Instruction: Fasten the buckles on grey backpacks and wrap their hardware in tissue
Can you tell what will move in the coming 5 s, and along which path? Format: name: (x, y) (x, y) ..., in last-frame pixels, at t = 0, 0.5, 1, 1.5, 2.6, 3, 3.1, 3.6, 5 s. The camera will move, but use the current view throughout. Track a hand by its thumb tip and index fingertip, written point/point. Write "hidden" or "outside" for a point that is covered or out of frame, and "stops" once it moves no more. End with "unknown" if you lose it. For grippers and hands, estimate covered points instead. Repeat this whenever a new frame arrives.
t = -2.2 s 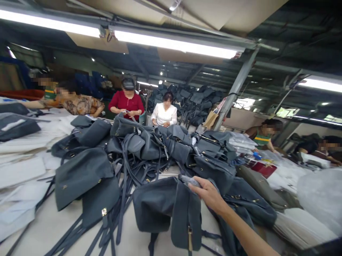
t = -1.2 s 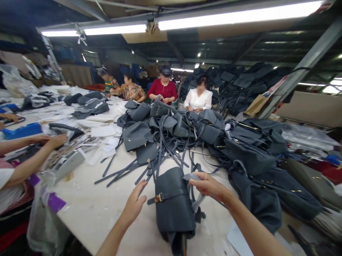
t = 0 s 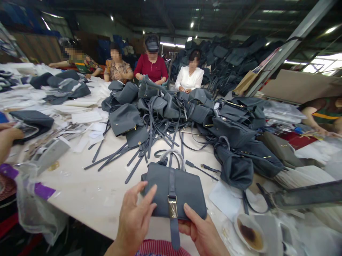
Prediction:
grey backpack with gold buckle: (174, 192) (178, 196) (179, 198) (179, 200) (171, 195) (168, 205) (167, 204) (164, 205) (173, 197)
left hand: (153, 202)/(155, 188) (181, 220)/(173, 222) (180, 199)/(180, 206) (185, 208)/(181, 216) (168, 212)/(172, 228) (171, 222)/(173, 210) (171, 228)/(174, 210) (170, 234)/(175, 213) (174, 209)/(181, 236)
right hand: (184, 201)/(177, 191) (186, 206)/(182, 206) (188, 205)/(181, 202) (187, 208)/(182, 207) (179, 207)/(170, 209) (188, 226)/(184, 233) (179, 219)/(172, 223) (169, 224)/(169, 231) (192, 238)/(198, 249)

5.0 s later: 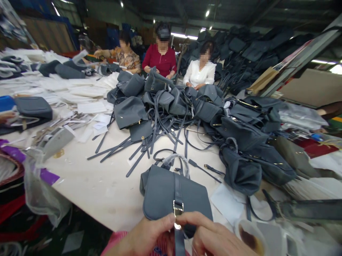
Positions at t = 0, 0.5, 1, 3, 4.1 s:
grey backpack with gold buckle: (175, 199) (174, 187) (176, 195) (178, 177) (178, 181)
left hand: (175, 212)/(181, 241) (172, 188)/(179, 201) (182, 163)/(182, 183) (196, 200)/(206, 206) (202, 205)/(203, 212)

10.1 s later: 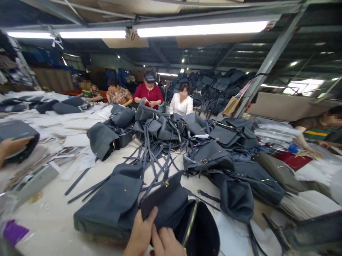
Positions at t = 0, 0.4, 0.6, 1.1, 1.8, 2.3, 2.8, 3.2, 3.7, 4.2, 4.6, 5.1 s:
grey backpack with gold buckle: (179, 220) (170, 241) (170, 249) (162, 247) (161, 246) (163, 244) (163, 245) (162, 246) (162, 242) (162, 242) (161, 247) (163, 249)

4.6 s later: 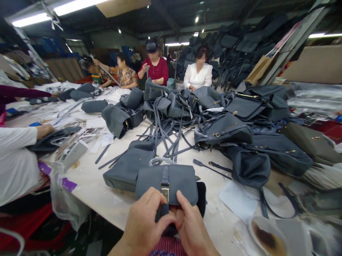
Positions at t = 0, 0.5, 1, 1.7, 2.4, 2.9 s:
grey backpack with gold buckle: (169, 193) (171, 196) (169, 197) (170, 200) (167, 205) (165, 202)
left hand: (165, 209)/(163, 212) (163, 201)/(166, 210) (155, 192)/(158, 201) (106, 210)/(115, 193) (154, 188)/(156, 190) (166, 223)/(168, 220)
right hand: (177, 189)/(169, 186) (179, 193)/(168, 187) (174, 194)/(164, 190) (184, 176)/(171, 179) (184, 203)/(184, 210) (176, 203)/(176, 201)

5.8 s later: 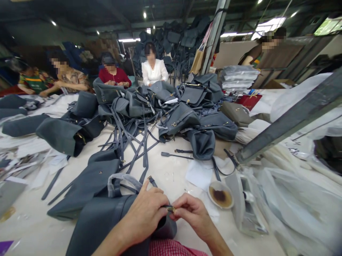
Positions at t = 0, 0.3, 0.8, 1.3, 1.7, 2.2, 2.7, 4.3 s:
grey backpack with gold buckle: (120, 226) (119, 223) (120, 217) (120, 218) (120, 217) (119, 214) (116, 220) hidden
left hand: (167, 209)/(168, 216) (169, 209)/(168, 216) (167, 205)/(167, 214) (169, 210)/(170, 218) (168, 205)/(168, 212) (164, 202)/(167, 209) (165, 206)/(169, 214) unknown
right hand: (172, 212)/(174, 211) (171, 213)/(175, 210) (176, 202)/(181, 209) (174, 214)/(175, 216) (175, 202)/(178, 210) (190, 220)/(187, 220) (168, 204)/(173, 209) unknown

